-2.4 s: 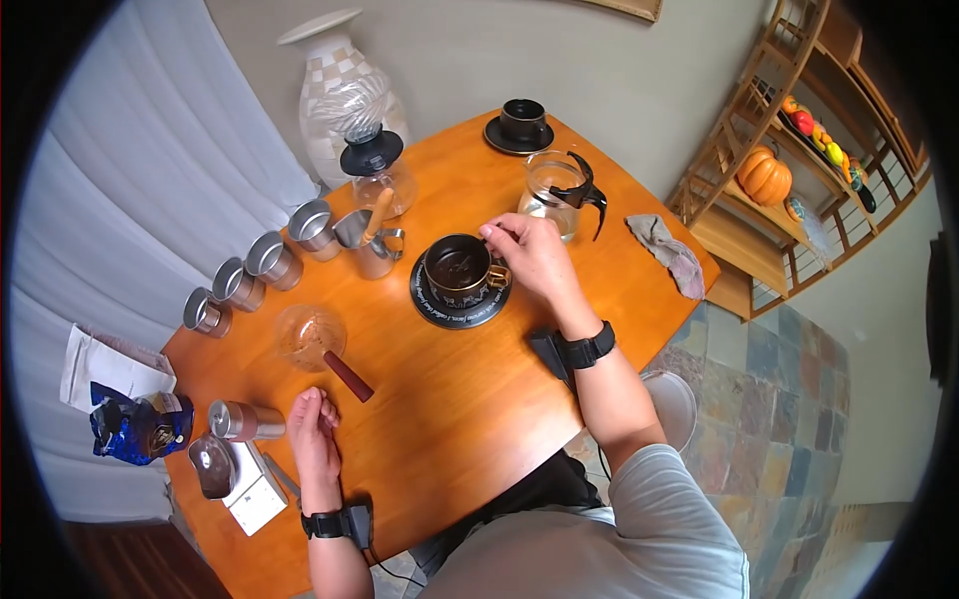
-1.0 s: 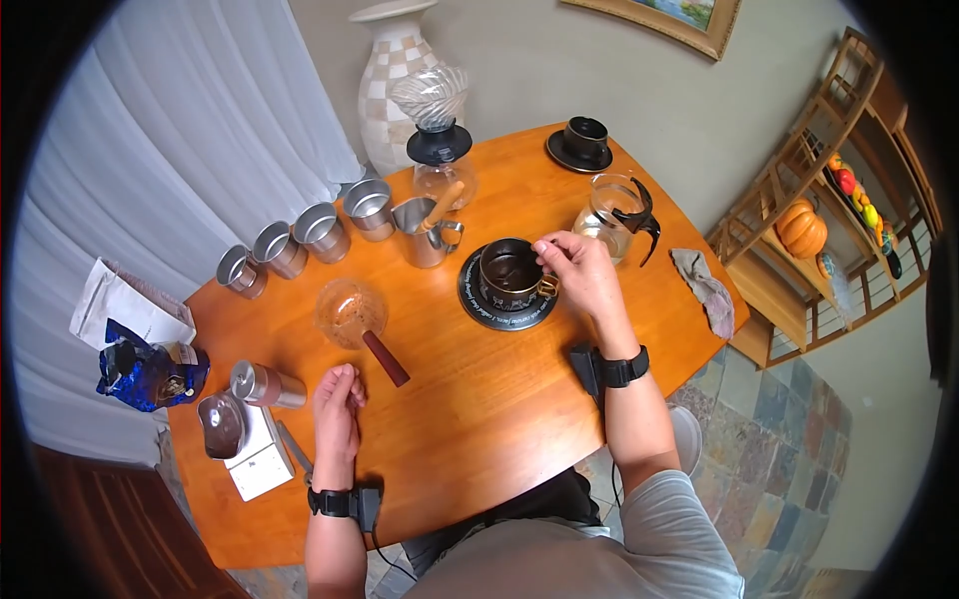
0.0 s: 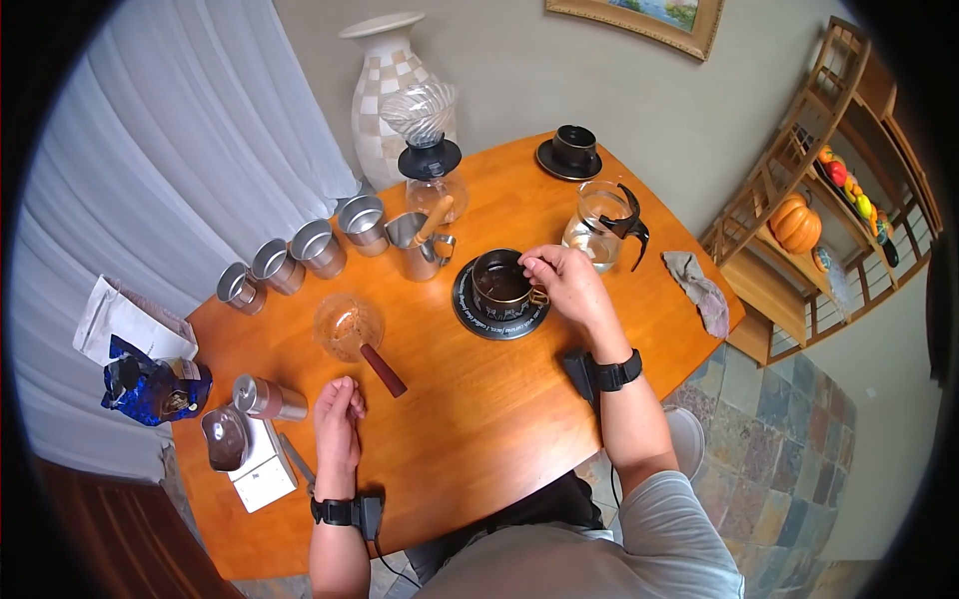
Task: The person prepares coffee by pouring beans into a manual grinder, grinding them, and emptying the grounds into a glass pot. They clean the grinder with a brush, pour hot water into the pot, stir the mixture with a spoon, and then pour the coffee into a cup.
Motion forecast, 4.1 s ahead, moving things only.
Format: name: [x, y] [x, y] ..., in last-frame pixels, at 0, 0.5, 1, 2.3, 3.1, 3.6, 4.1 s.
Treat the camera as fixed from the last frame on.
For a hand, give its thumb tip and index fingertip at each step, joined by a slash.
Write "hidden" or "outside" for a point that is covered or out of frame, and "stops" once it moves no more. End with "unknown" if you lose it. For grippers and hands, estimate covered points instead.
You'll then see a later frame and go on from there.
right hand: [530, 261]/[526, 262] [536, 249]/[538, 256] [540, 248]/[539, 247] [528, 256]/[531, 260] [533, 254]/[537, 256] [521, 264]/[523, 267] [533, 250]/[537, 253]

